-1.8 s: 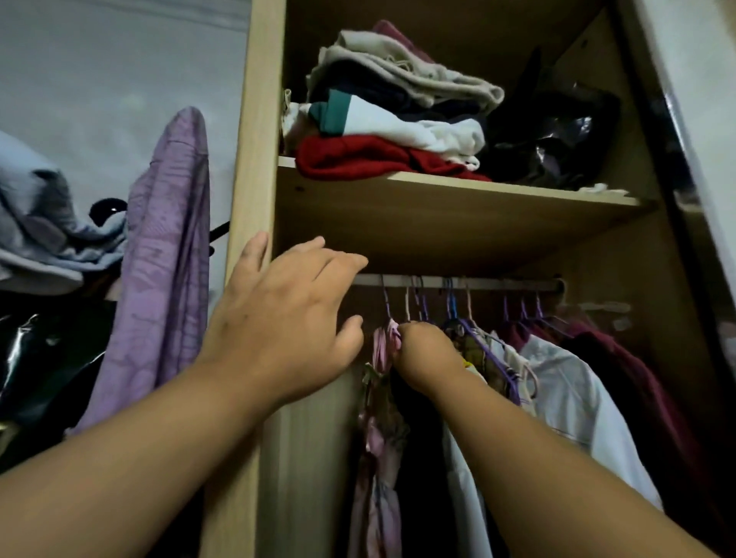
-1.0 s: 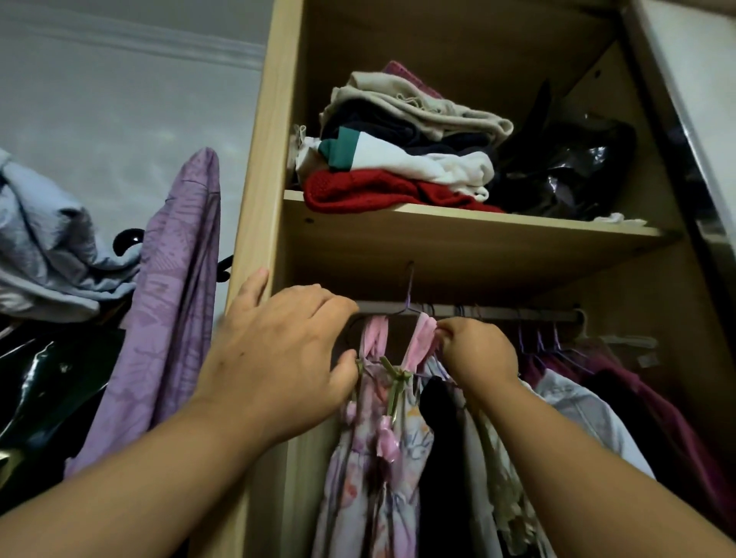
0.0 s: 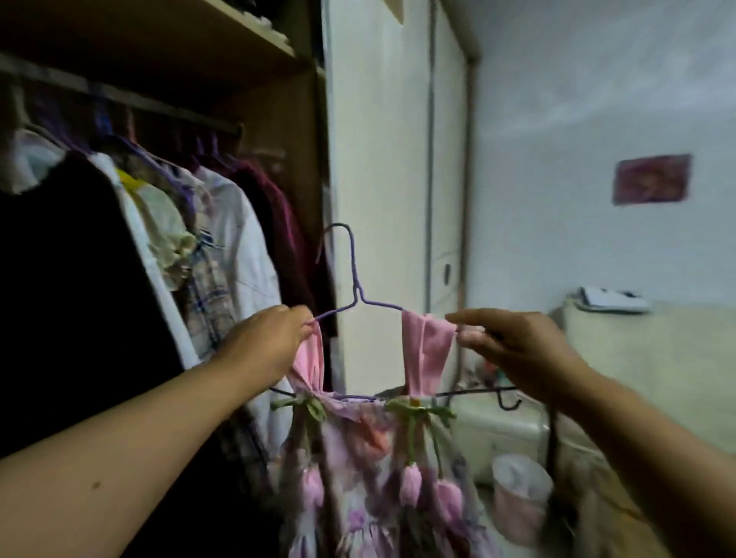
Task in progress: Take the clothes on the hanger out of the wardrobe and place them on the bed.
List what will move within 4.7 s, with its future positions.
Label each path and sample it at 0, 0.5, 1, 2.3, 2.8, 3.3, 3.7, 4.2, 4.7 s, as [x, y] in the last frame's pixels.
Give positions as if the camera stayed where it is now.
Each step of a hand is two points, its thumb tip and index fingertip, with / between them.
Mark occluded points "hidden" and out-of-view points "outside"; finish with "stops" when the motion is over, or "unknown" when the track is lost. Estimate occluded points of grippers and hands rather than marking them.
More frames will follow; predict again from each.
pink floral dress on hanger: [370, 472] outside hidden hidden hidden hidden hidden hidden hidden
left hand: [312, 326]/[305, 330] outside unknown
right hand: [451, 336]/[440, 323] outside unknown

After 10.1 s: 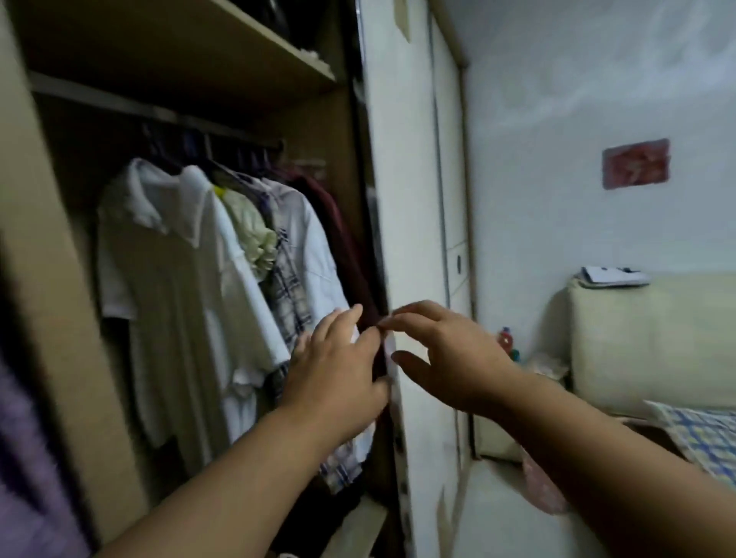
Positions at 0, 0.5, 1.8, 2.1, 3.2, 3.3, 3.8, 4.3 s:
white polo shirt on hanger: [184, 311] [184, 311] [178, 240] [198, 249] outside outside hidden hidden
left hand: [394, 362]/[387, 309] [200, 221]/[176, 193] [156, 57]/[116, 23] [154, 64]/[117, 34] [503, 417]/[500, 430] [561, 474]/[568, 491] outside unknown
right hand: [392, 352]/[375, 318] [240, 221]/[224, 185] [198, 149]/[195, 156] [221, 132]/[223, 146] [724, 528]/[715, 527] outside unknown

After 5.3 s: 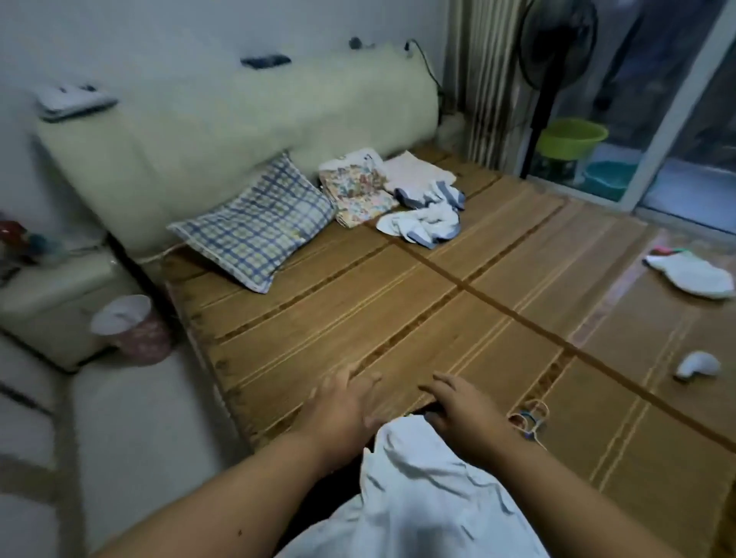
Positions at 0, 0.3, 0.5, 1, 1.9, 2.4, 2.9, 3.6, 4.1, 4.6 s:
left hand: [380, 409]/[378, 364] [177, 372]/[175, 308] outside unknown
right hand: [422, 406]/[414, 374] [202, 366]/[179, 323] outside unknown

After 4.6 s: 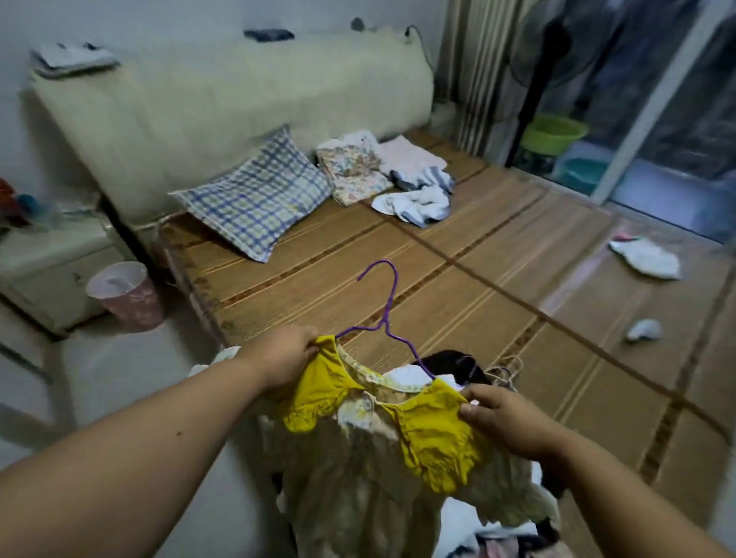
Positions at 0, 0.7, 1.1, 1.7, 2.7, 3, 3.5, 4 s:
yellow-collared dress on hanger: [374, 477] [449, 461] [428, 447] hidden hidden hidden hidden hidden
left hand: [320, 345]/[315, 348] [440, 351]/[431, 336] [410, 367]/[405, 340] [50, 349]/[45, 291] unknown
right hand: [456, 409]/[453, 416] [519, 406]/[521, 401] [463, 387]/[468, 361] [103, 331]/[97, 299] unknown

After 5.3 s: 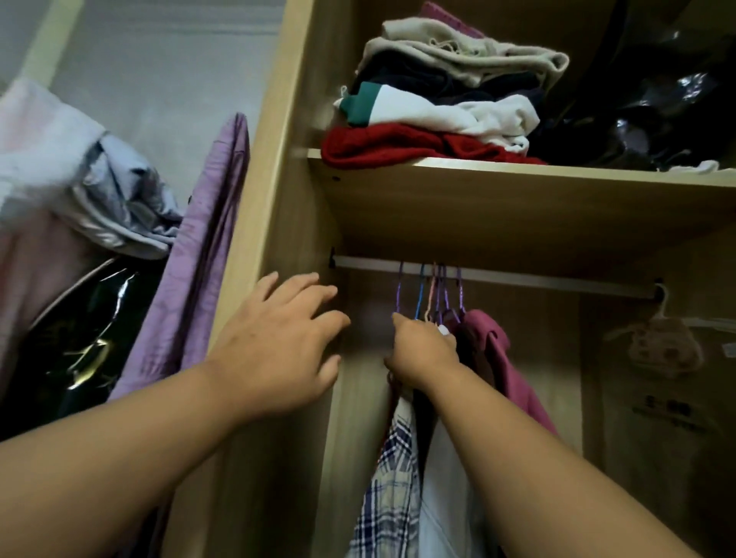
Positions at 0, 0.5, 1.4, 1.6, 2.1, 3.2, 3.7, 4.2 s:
white red-trimmed top on hanger: [385, 431] [367, 471] outside hidden hidden hidden hidden hidden
left hand: [339, 363]/[338, 335] [312, 361]/[311, 345] outside/[504, 459] unknown
right hand: [392, 351]/[395, 328] [407, 326]/[411, 326] unknown

